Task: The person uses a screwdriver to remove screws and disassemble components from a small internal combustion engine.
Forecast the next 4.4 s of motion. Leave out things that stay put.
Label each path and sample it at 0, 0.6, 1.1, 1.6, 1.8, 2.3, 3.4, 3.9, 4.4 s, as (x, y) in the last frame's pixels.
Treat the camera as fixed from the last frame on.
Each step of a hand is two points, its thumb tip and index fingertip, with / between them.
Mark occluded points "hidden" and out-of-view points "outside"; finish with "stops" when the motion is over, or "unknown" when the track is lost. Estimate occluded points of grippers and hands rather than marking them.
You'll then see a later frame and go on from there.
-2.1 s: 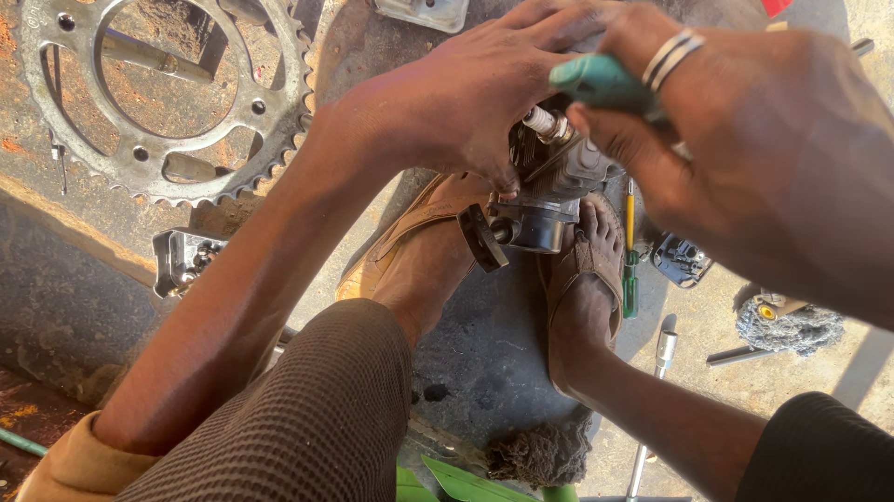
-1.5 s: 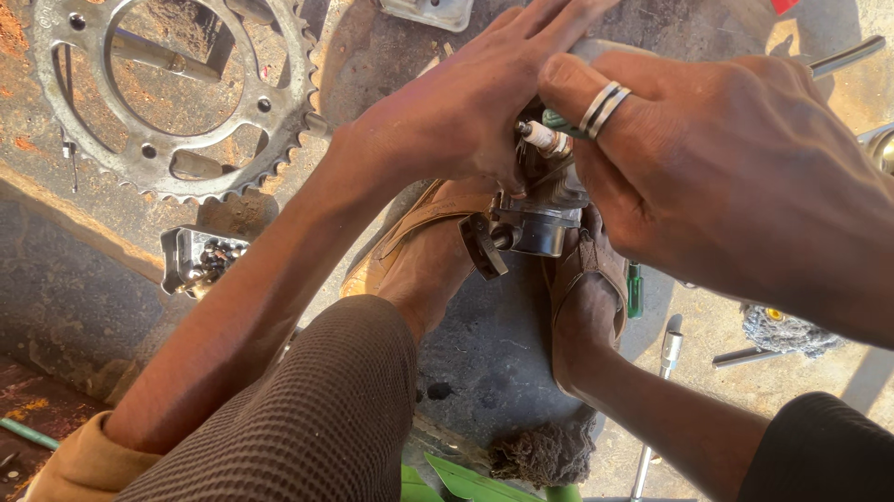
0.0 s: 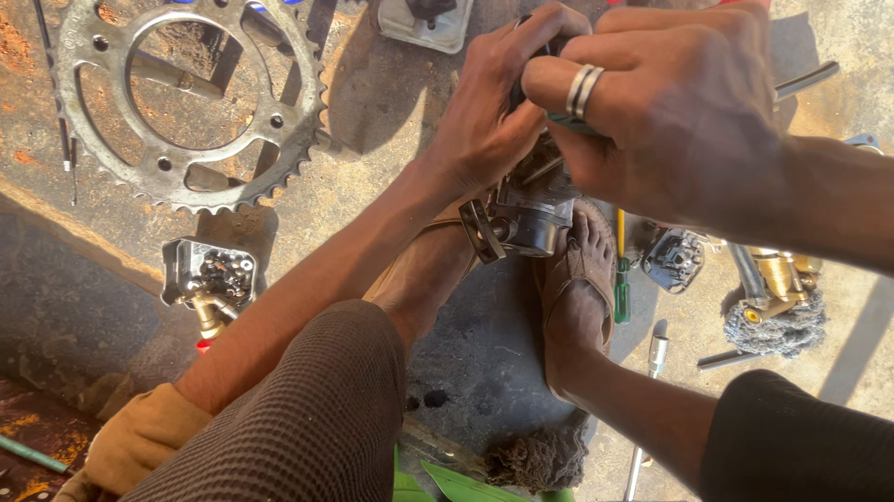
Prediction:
green T-handle screwdriver: (566, 121) hidden hidden hidden hidden (600, 167) (571, 150) (593, 162) (587, 153)
small engine with spark plug: (534, 188) (544, 196) (552, 228) (619, 111) (512, 208) (551, 179) (548, 78) stops
left hand: (575, 85)/(571, 56) (577, 120)/(579, 54) (581, 138)/(586, 48) (600, 156)/(632, 148) (586, 105)/(619, 94) (593, 91)/(606, 74) (537, 170)/(568, 152) (542, 176)/(571, 153) (565, 173)/(583, 131)
right hand: (569, 97)/(555, 104) (551, 117)/(535, 143) (521, 177)/(517, 181) (507, 320)/(501, 275) (495, 194)/(498, 125) (545, 204)/(592, 93) (645, 155)/(612, 101) (778, 72)/(761, 67) (763, 97)/(740, 59)

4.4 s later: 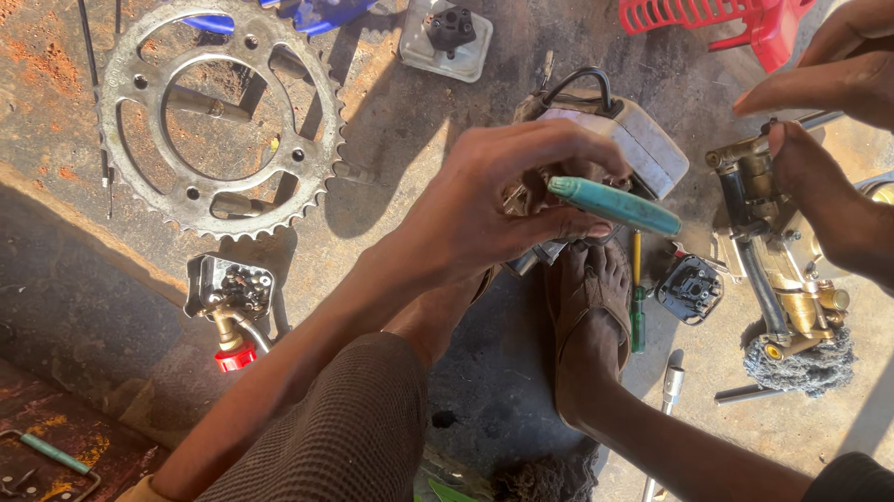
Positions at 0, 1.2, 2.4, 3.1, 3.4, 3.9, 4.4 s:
green T-handle screwdriver: (612, 205) (616, 197) (621, 198) (631, 195) (615, 191) (635, 205) (621, 195)
left hand: (590, 222)/(609, 186) (595, 220)/(594, 181) (583, 217)/(579, 190) (583, 217)/(577, 180) (569, 204)/(590, 190) (568, 220)/(603, 199) (573, 247)/(592, 205)
right hand: (783, 152)/(760, 112) (738, 156)/(705, 125) (728, 180)/(696, 141) (723, 186)/(685, 144) (733, 186)/(693, 148) (717, 202)/(690, 156) (678, 245)/(667, 186)

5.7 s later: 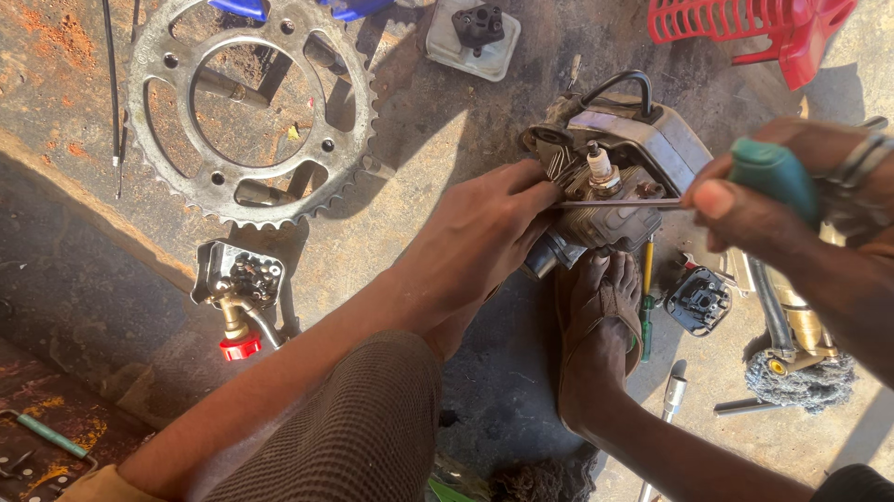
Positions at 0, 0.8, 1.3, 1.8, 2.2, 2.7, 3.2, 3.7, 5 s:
green T-handle screwdriver: (726, 195) (765, 170) (766, 165) (764, 172) (768, 178) (759, 181) (752, 182) (757, 176) (749, 182)
right hand: (720, 202)/(718, 206) (818, 151)/(809, 165) (826, 145)/(816, 170) (824, 161)/(807, 170) (818, 155)/(800, 173) (798, 181)/(787, 180) (592, 271)/(615, 250) (611, 269)/(620, 252) (601, 263)/(619, 247)

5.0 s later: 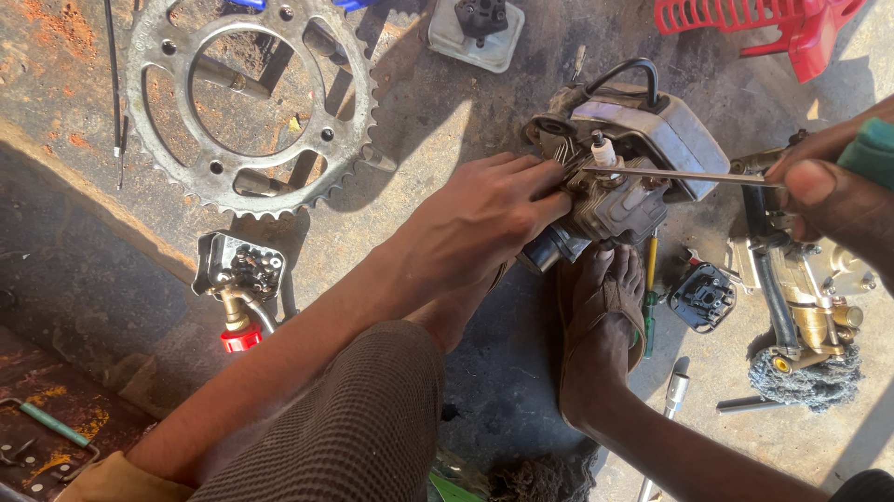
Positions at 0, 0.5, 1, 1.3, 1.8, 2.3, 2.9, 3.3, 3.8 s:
left hand: (535, 220)/(562, 199) (548, 210)/(559, 196) (552, 211)/(564, 201) (545, 213)/(560, 208) (543, 210)/(558, 204) (476, 156)/(489, 138) (575, 267)/(595, 266) (565, 260)/(546, 265) (564, 267)/(547, 265)
right hand: (603, 260)/(622, 245) (610, 263)/(620, 247) (609, 260)/(618, 246) (613, 261)/(621, 245) (600, 263)/(619, 242) (601, 269)/(615, 246) (585, 303)/(578, 296) (589, 307)/(581, 295) (595, 313)/(581, 307)

